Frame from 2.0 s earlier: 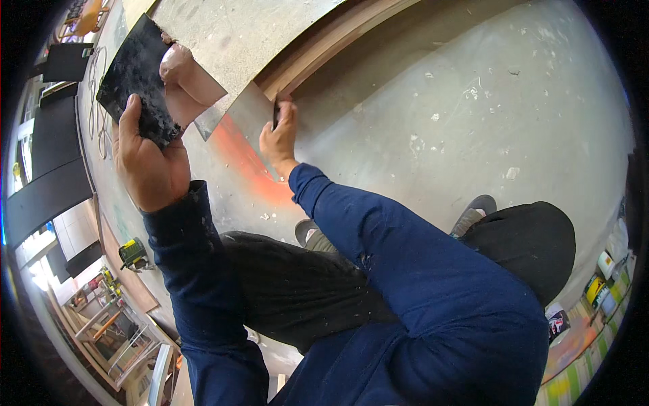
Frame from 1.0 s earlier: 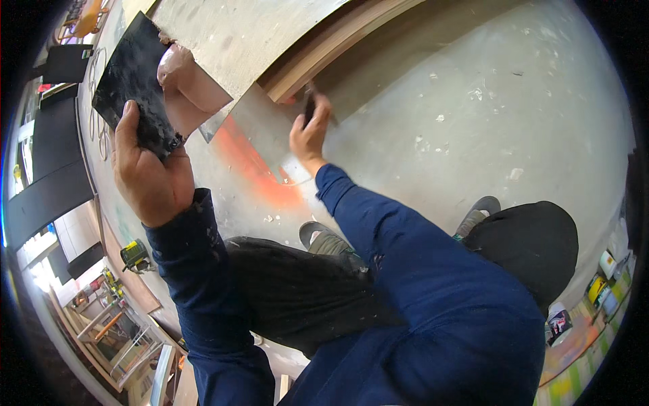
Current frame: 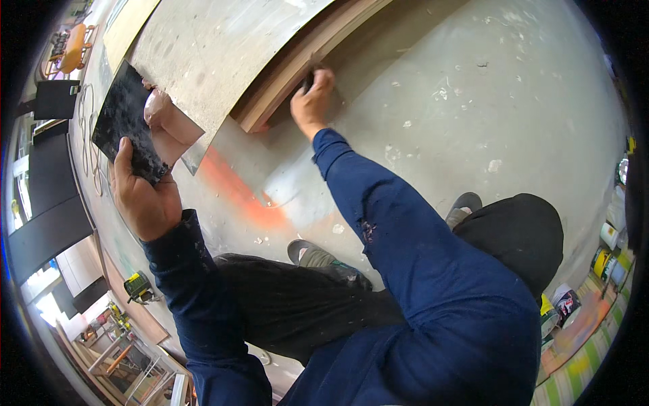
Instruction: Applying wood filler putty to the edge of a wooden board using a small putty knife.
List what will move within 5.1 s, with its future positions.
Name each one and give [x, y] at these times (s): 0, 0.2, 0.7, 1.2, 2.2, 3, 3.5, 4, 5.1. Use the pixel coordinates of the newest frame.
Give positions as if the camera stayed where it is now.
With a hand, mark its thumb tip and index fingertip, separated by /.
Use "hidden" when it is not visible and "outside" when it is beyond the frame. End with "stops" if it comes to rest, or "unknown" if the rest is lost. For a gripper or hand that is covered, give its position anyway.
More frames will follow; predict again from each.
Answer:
large metal plate with putty: [146, 123] [150, 116] [145, 127] [158, 115] [159, 86] [158, 100] [151, 109] [151, 110] [200, 92]
small black-handled putty knife: [310, 74] [284, 104] [310, 76] [257, 146] [348, 56] [362, 43] [309, 77] [313, 64] [310, 71]
left hand: [122, 149]/[129, 136] [125, 143]/[133, 131] [118, 156]/[128, 141] [158, 145]/[145, 127] [163, 122]/[137, 102] [144, 122]/[132, 112] [128, 133]/[129, 117] [125, 131]/[124, 117] [172, 105]/[190, 91]
right hand: [302, 86]/[314, 73] [288, 111]/[291, 94] [305, 89]/[314, 70] [268, 151]/[254, 131] [345, 65]/[347, 43] [358, 54]/[364, 36] [313, 88]/[315, 62] [312, 73]/[320, 61] [312, 92]/[306, 61]

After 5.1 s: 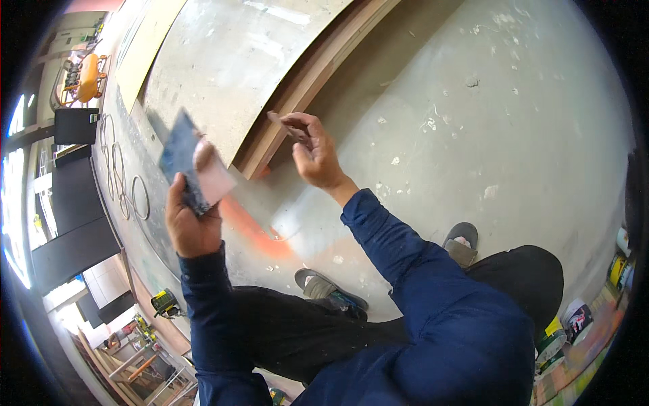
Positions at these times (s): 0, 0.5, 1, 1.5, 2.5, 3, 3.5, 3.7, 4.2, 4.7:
large metal plate with putty: [196, 164] [210, 153] [172, 175] [185, 150] [84, 146] [135, 126] [145, 125] [146, 124] [153, 120] [153, 114]
small black-handled putty knife: [289, 129] [258, 147] [335, 72] [302, 132] [370, 61] [332, 60] [357, 49] [328, 84] [331, 73] [359, 45]
left hand: [175, 178]/[188, 164] [187, 169]/[197, 154] [158, 193]/[167, 178] [175, 174]/[170, 157] [65, 190]/[56, 168] [103, 167]/[111, 137] [112, 152]/[123, 126] [111, 151]/[123, 124] [120, 144]/[133, 119] [121, 137]/[136, 112]
right hand: [294, 147]/[283, 122] [275, 164]/[257, 154] [330, 87]/[340, 68] [307, 146]/[291, 123] [362, 78]/[371, 56] [327, 74]/[332, 59] [356, 62]/[362, 41] [331, 96]/[331, 73] [326, 87]/[332, 73] [358, 60]/[363, 36]

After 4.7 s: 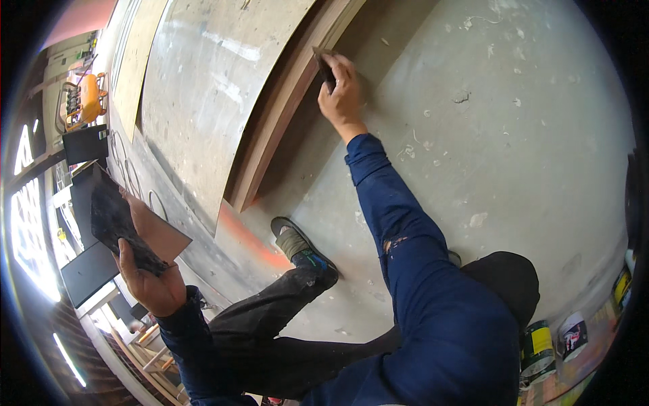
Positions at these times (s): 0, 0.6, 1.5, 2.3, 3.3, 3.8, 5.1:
large metal plate with putty: [135, 224] [155, 203] [149, 187] [133, 199] [136, 200] [137, 199] [64, 176]
small black-handled putty knife: [323, 66] [259, 154] [205, 196] [301, 83] [346, 50] [353, 37] [61, 152]
left hand: [120, 250]/[122, 228] [139, 228]/[146, 214] [152, 218]/[132, 206] [148, 226]/[120, 214] [143, 222]/[117, 212] [135, 224]/[115, 213] [54, 216]/[58, 183]
right hand: [326, 82]/[326, 56] [273, 173]/[257, 147] [233, 214]/[210, 206] [309, 92]/[305, 78] [340, 67]/[342, 51] [353, 49]/[354, 31] [125, 150]/[56, 180]

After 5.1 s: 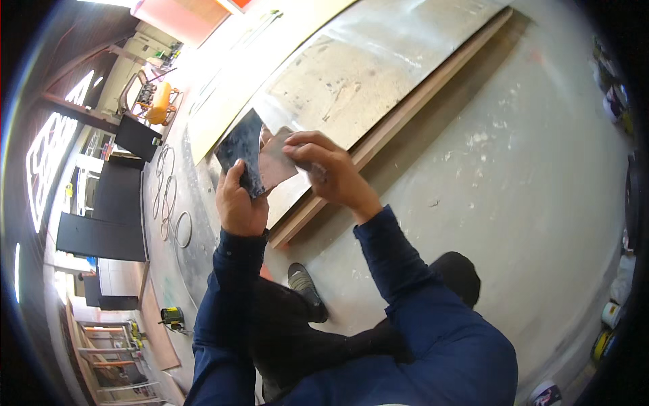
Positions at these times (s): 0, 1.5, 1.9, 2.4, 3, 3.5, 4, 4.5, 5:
large metal plate with putty: [253, 155] [358, 107] [374, 107] [331, 107] [319, 120] [308, 125] [316, 122] [319, 122] [313, 124]
small black-handled putty knife: [289, 152] [375, 103] [398, 105] [413, 132] [401, 144] [407, 130] [376, 164] [374, 149] [416, 117]
left hand: [232, 163]/[244, 154] [341, 107]/[352, 101] [365, 108]/[367, 103] [322, 107]/[317, 102] [308, 122]/[306, 119] [296, 126]/[296, 126] [302, 120]/[303, 121] [306, 119]/[306, 118] [300, 123]/[301, 123]
right hand: [309, 168]/[290, 159] [392, 123]/[373, 105] [412, 124]/[398, 103] [415, 142]/[413, 125] [399, 150]/[401, 137] [409, 140]/[409, 123] [378, 170]/[376, 156] [369, 161]/[374, 151] [416, 127]/[418, 114]

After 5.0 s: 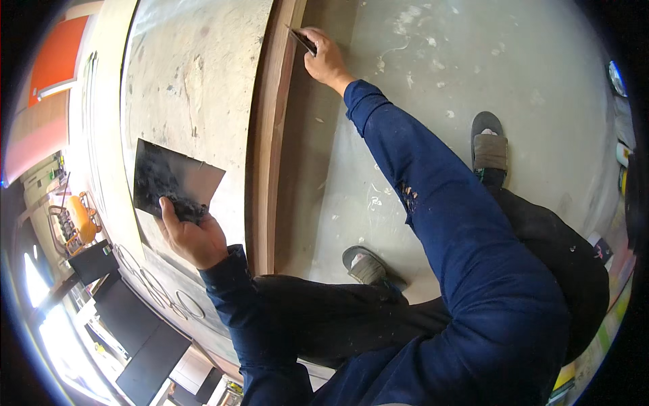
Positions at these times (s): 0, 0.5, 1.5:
large metal plate with putty: [176, 182] [177, 183] [197, 162]
small black-handled putty knife: [301, 40] [287, 131] [307, 96]
left hand: [161, 204]/[163, 194] [162, 204]/[163, 193] [181, 183]/[187, 163]
right hand: [310, 52]/[301, 33] [296, 139]/[283, 126] [316, 103]/[290, 88]

